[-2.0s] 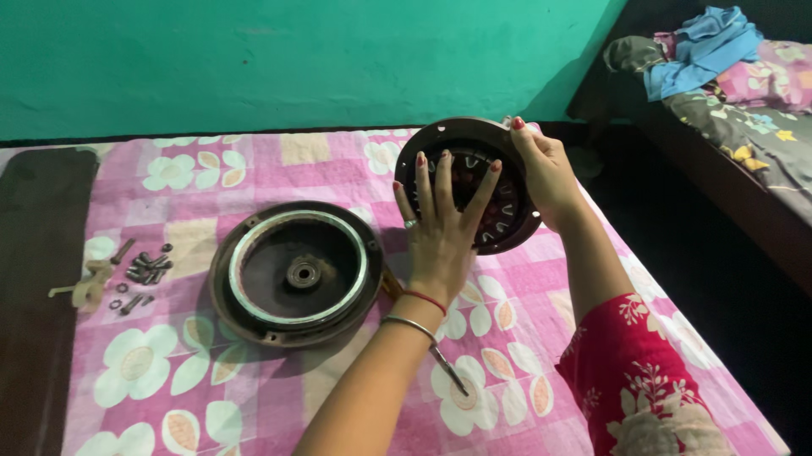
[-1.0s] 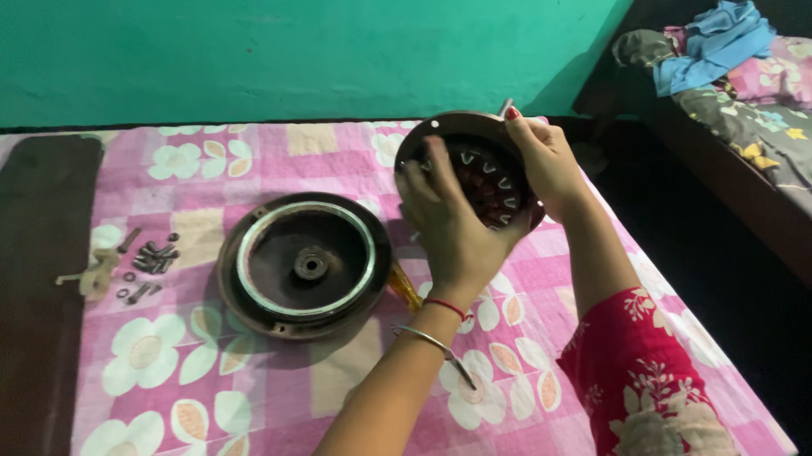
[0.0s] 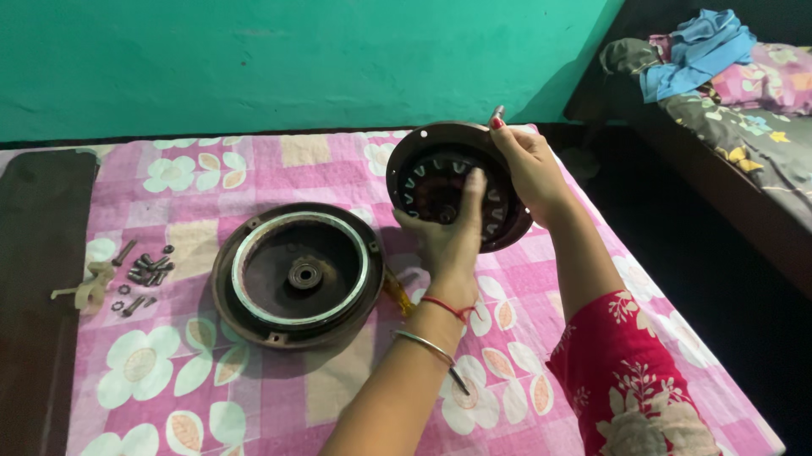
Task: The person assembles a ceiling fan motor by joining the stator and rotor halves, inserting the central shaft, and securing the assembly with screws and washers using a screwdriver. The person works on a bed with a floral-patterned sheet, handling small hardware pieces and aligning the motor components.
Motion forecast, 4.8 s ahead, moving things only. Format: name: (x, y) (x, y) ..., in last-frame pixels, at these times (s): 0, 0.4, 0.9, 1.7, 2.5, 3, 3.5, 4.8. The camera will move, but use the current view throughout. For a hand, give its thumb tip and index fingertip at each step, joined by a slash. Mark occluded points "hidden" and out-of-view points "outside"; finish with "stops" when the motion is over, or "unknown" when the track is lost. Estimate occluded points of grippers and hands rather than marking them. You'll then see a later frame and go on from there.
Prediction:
fan stator housing with shaft: (459, 187) (462, 187) (458, 187) (463, 185) (462, 186) (477, 188) (481, 193) (488, 197)
left hand: (487, 179)/(390, 209) (497, 233)/(462, 146) (493, 189)/(379, 186) (491, 236)/(455, 152) (457, 179)/(409, 211) (430, 235)/(420, 217) (367, 253)/(340, 225) (215, 268)/(212, 240)
right hand: (497, 121)/(477, 147) (498, 121)/(474, 146) (495, 124)/(473, 146) (498, 114)/(477, 144) (498, 115)/(474, 141) (535, 122)/(505, 138) (552, 136)/(522, 145) (356, 217)/(396, 166)

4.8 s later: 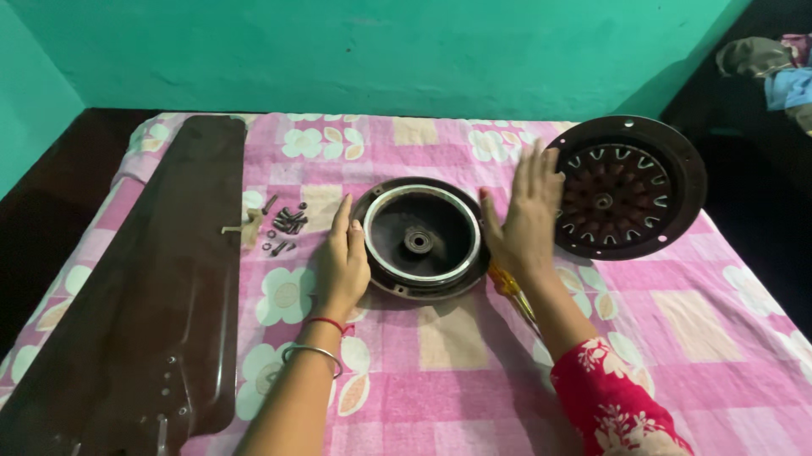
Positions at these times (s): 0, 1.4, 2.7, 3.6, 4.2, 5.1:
left hand: (356, 224)/(352, 200) (349, 220)/(348, 204) (350, 215)/(354, 198) (369, 251)/(345, 238) (367, 227)/(347, 215) (372, 229)/(355, 211)
right hand: (482, 192)/(528, 146) (493, 209)/(496, 223) (486, 219)/(486, 216) (488, 212)/(484, 223) (494, 218)/(496, 233) (497, 217)/(495, 225)

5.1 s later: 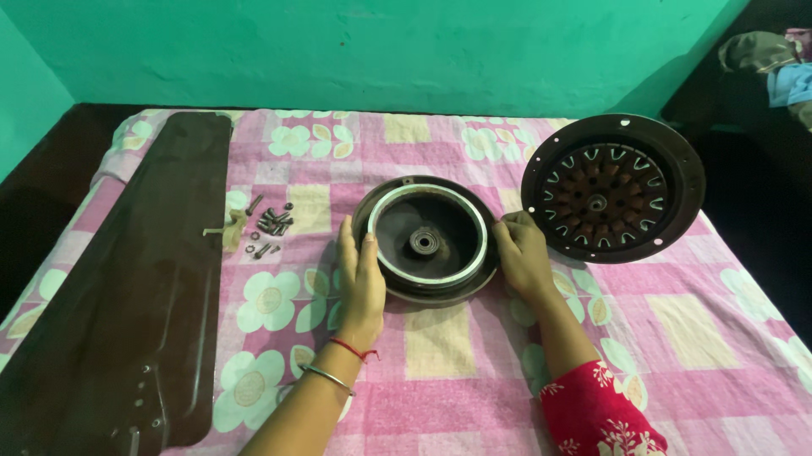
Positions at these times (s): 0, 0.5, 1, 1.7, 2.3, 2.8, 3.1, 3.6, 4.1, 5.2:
fan stator housing with shaft: (612, 189) (612, 189) (612, 189) (612, 189) (606, 196) (626, 187) (638, 182) (644, 199) (664, 215) (549, 230)
left hand: (368, 234)/(350, 215) (380, 239)/(351, 219) (380, 235)/(364, 214) (404, 243)/(389, 212) (515, 246)/(512, 214) (622, 216)/(606, 189) (620, 207)/(609, 193) (602, 223)/(595, 210) (607, 233)/(607, 212) (366, 236)/(348, 212)
right hand: (497, 223)/(496, 230) (505, 213)/(500, 228) (508, 247)/(514, 227) (658, 209)/(678, 200) (663, 241)/(651, 225) (667, 224)/(642, 200) (669, 225)/(639, 200) (666, 204)/(627, 188) (687, 179)/(653, 184) (682, 164)/(643, 219)

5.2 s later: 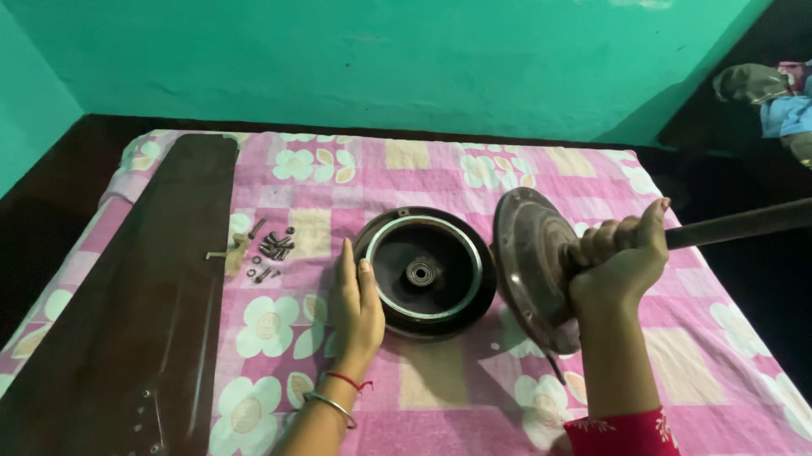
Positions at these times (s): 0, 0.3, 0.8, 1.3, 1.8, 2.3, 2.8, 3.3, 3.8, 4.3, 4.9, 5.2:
fan stator housing with shaft: (543, 270) (492, 279) (432, 259) (428, 253) (435, 257) (435, 260) (442, 259) (440, 263) stops
left hand: (365, 264)/(348, 239) (349, 261)/(347, 240) (338, 263)/(358, 243) (367, 265)/(363, 248) (369, 267)/(360, 248) (344, 254)/(363, 229) (360, 252)/(367, 226) (356, 250)/(368, 227) (360, 249)/(367, 225) (367, 253)/(369, 228) stops
right hand: (672, 201)/(636, 254) (575, 201)/(563, 247) (446, 190)/(467, 221) (435, 176)/(459, 212) (442, 191)/(469, 223) (437, 203)/(462, 224) (448, 192)/(473, 222) (440, 206)/(461, 225) (442, 206)/(464, 228) (440, 207)/(464, 231) (457, 224)/(452, 210) (499, 251)/(506, 232)

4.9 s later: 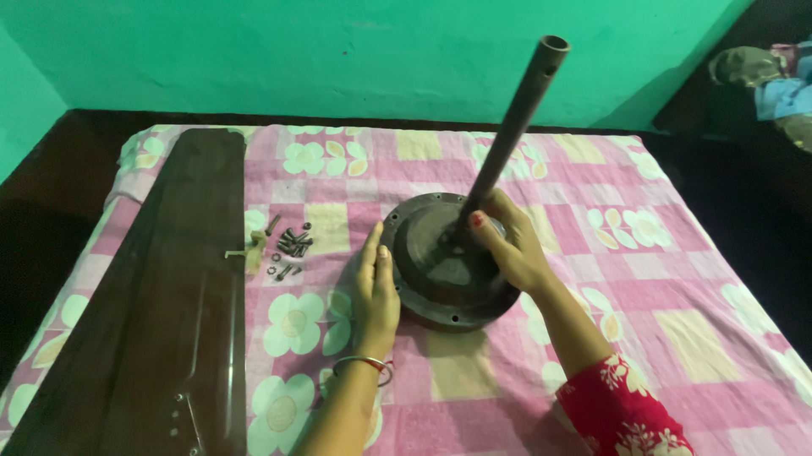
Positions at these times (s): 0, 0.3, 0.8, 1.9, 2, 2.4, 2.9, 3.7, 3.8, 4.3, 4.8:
yellow-handled screwdriver: hidden (542, 277) (542, 277) (542, 277) (552, 285) (623, 221) (544, 248) (502, 273) (505, 271) (461, 271) (450, 275)
left hand: (383, 249)/(381, 223) (383, 251)/(379, 226) (390, 244)/(393, 264) (390, 248)/(394, 259) (388, 247)/(390, 260) (388, 249)/(388, 263) (389, 249)/(388, 261) (385, 251)/(388, 259) (385, 251)/(379, 249) (375, 253)/(372, 232) (370, 255)/(376, 234)
right hand: (475, 217)/(468, 202) (514, 243)/(521, 224) (522, 250)/(503, 267) (530, 275)/(543, 260) (542, 278)/(551, 271) (637, 221)/(627, 207) (543, 260)/(543, 231) (496, 290)/(561, 213) (499, 288)/(552, 215) (448, 287)/(475, 210) (431, 284)/(439, 204)

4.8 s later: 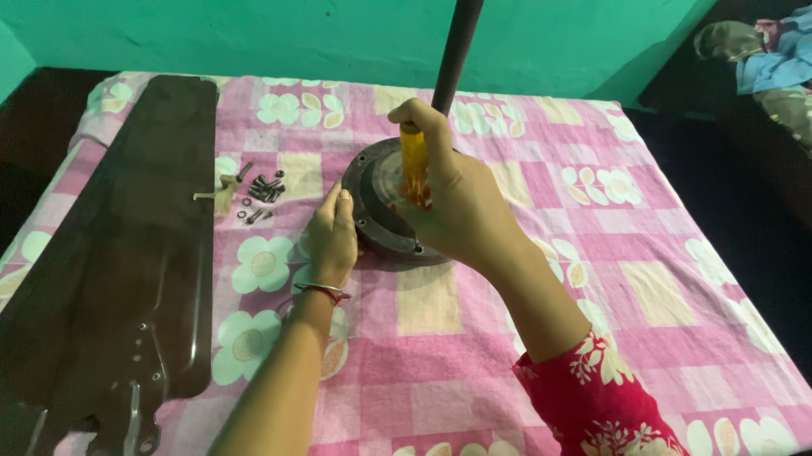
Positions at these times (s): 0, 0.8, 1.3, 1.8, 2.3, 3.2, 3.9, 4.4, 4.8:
yellow-handled screwdriver: (416, 193) (483, 199) (583, 162) (541, 243) stops
left hand: (343, 190)/(350, 173) (353, 199)/(346, 171) (354, 200)/(345, 175) (353, 195)/(345, 168) (298, 184)/(285, 166) (210, 180)/(210, 163) (241, 186)/(238, 182) (250, 192)/(247, 192) (229, 164)/(226, 165)
right hand: (398, 202)/(403, 111) (461, 209)/(521, 130) (558, 159)/(654, 60) (522, 234)/(521, 207) (405, 195)/(393, 182) (288, 181)/(266, 153) (289, 173)/(281, 160) (290, 177)/(277, 161) (271, 177)/(269, 168)

